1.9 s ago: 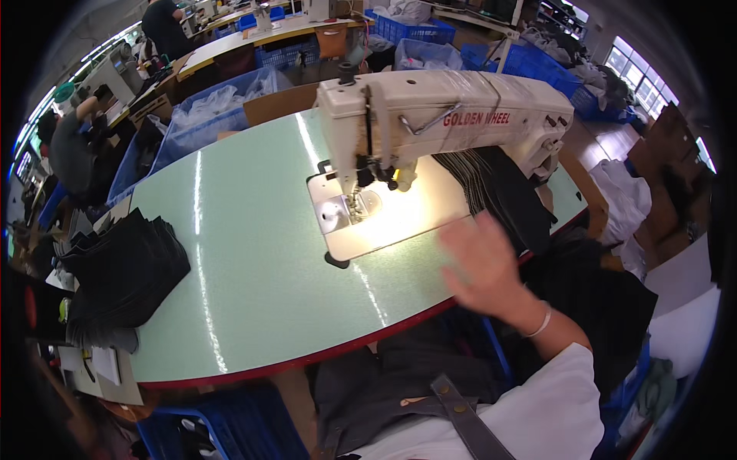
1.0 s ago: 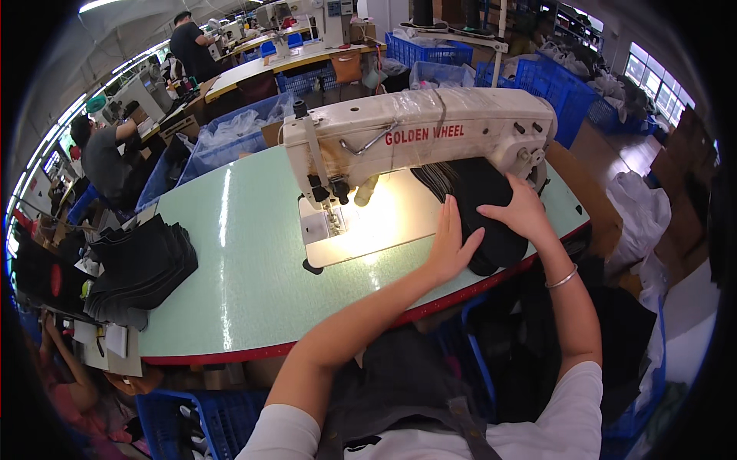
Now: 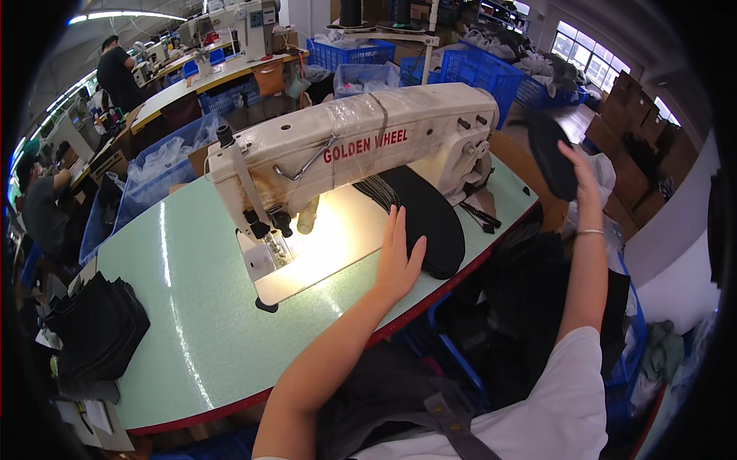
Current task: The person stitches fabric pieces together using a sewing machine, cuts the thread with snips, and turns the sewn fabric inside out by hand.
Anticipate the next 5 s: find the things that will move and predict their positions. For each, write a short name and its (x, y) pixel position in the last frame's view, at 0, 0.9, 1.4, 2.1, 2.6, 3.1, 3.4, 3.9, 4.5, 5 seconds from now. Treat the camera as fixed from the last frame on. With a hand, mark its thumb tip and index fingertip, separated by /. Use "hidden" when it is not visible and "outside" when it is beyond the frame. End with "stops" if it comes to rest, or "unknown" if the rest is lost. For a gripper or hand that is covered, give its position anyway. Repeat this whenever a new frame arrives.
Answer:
bundle of black fabric soles: (550, 155) (515, 190) hidden hidden hidden hidden hidden hidden hidden hidden
black boot upper with gray lining: hidden hidden (80, 347) (32, 299) (184, 327) (199, 271) (204, 310) (244, 380) (270, 360) (268, 346)
right hand: (560, 141)/(551, 140) (516, 174)/(519, 152) (464, 199)/(449, 192) (425, 192)/(426, 167) (418, 186)/(405, 169) (350, 270)/(323, 259) (346, 275)/(319, 269) (317, 269)/(289, 262) (323, 263)/(301, 250) (315, 283)/(302, 264)

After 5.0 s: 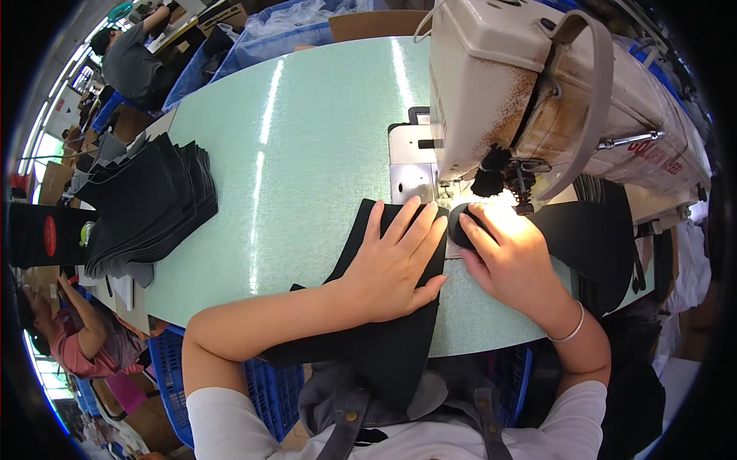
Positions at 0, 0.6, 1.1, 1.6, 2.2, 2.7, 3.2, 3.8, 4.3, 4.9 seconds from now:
left hand: (436, 282)/(443, 221) (440, 279)/(449, 223) (438, 280)/(450, 224) (436, 279)/(449, 223) (438, 280)/(450, 223) (439, 280)/(450, 222) (437, 279)/(449, 224) (422, 267)/(403, 194) (416, 266)/(373, 195) (441, 281)/(430, 209)
right hand: (469, 248)/(468, 218) (700, 168)/(695, 162) (702, 199)/(695, 186) unknown

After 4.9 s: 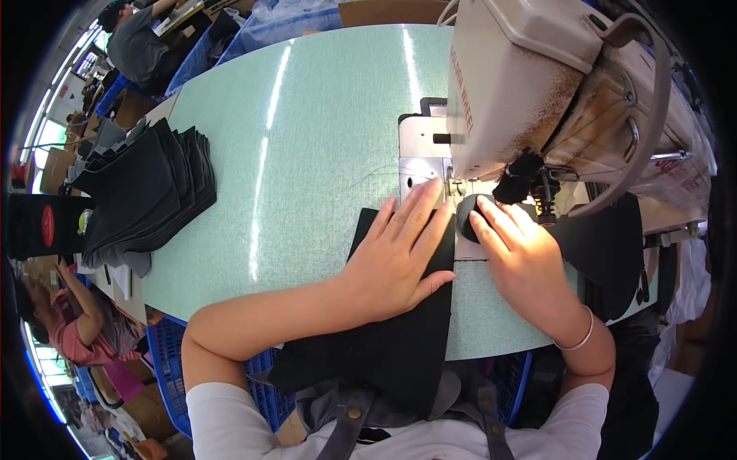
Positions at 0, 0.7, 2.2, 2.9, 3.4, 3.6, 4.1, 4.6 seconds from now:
black boot upper with gray lining: (391, 333) hidden (400, 312) stops
right hand: (493, 250)/(480, 210) (491, 249)/(479, 212) (494, 229)/(474, 197) (494, 230)/(472, 196) (494, 229)/(472, 196) (493, 229)/(472, 196) (493, 228)/(473, 197) (495, 235)/(473, 203)

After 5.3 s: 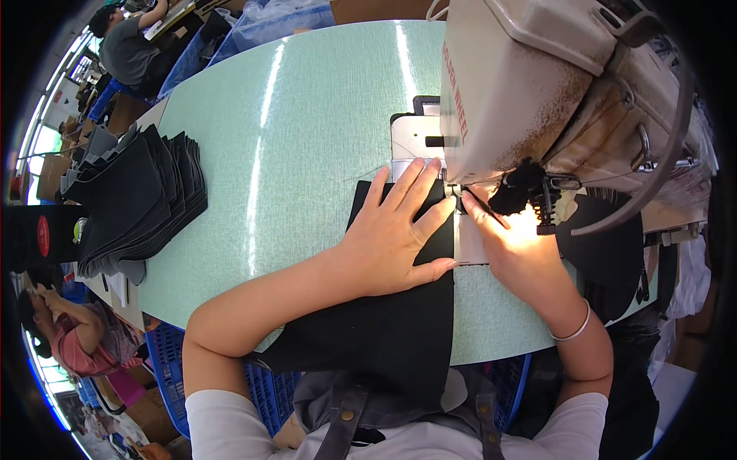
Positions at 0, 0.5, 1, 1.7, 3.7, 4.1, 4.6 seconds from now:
black boot upper with gray lining: (391, 316) (399, 323) (385, 326) (380, 316) (337, 271) (338, 264) (338, 230)
single black fabric sole: (564, 230) (568, 234) (562, 237) (540, 253) (475, 269) (473, 265) (470, 237)
left hand: (448, 265)/(437, 209) (440, 289)/(446, 214) (436, 304)/(443, 206) (432, 298)/(441, 205) (433, 322)/(435, 232) (434, 320)/(438, 232) (429, 285)/(436, 203)
right hand: (495, 229)/(469, 198) (500, 238)/(473, 203) (515, 234)/(480, 208) (513, 242)/(487, 222) (481, 263)/(467, 228) (482, 262)/(469, 230) (478, 244)/(465, 211)

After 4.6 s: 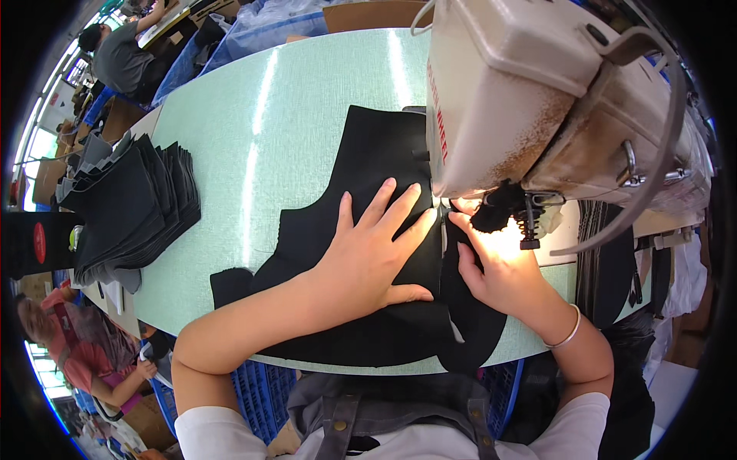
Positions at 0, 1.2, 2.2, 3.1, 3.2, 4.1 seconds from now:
black boot upper with gray lining: (328, 242) (329, 218) (345, 195) (347, 206) (346, 205) (343, 177)
single black fabric sole: (458, 247) (461, 235) (463, 216) (461, 220) (458, 217) (458, 202)
left hand: (417, 295)/(424, 214) (415, 292)/(433, 234) (420, 320)/(424, 298) (389, 334)/(397, 328) (388, 333)/(397, 327) (397, 296)/(409, 288)
right hand: (467, 254)/(453, 221) (463, 259)/(460, 219) (487, 219)/(469, 188) (489, 244)/(466, 222) (487, 250)/(461, 229) (498, 240)/(469, 218)

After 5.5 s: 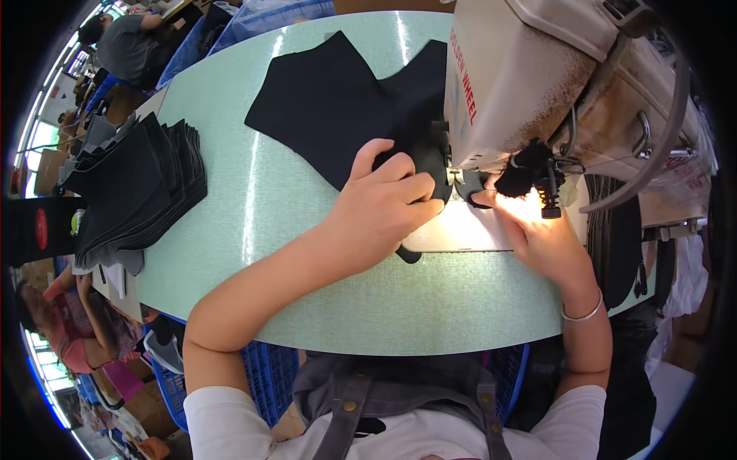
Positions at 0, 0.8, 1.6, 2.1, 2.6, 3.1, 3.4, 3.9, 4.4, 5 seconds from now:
black boot upper with gray lining: (357, 115) (350, 137) (350, 135) (349, 145) (355, 128) (356, 156) (351, 145) (351, 164) stops
left hand: (404, 210)/(434, 206) (441, 215)/(438, 212) (412, 213)/(440, 207) (428, 222)/(439, 216) (414, 206)/(428, 191) (426, 219)/(431, 212) (415, 209)/(420, 199) (428, 224)/(432, 216) (413, 235)/(434, 217) (423, 240)/(448, 214)
right hand: (504, 213)/(485, 196) (497, 210)/(487, 205) (502, 195)/(502, 172) (499, 212)/(472, 187) (503, 205)/(508, 195) (496, 224)/(472, 198) (515, 211)/(498, 192) (487, 224)/(474, 202) (495, 221)/(480, 209) (490, 230)/(477, 216)

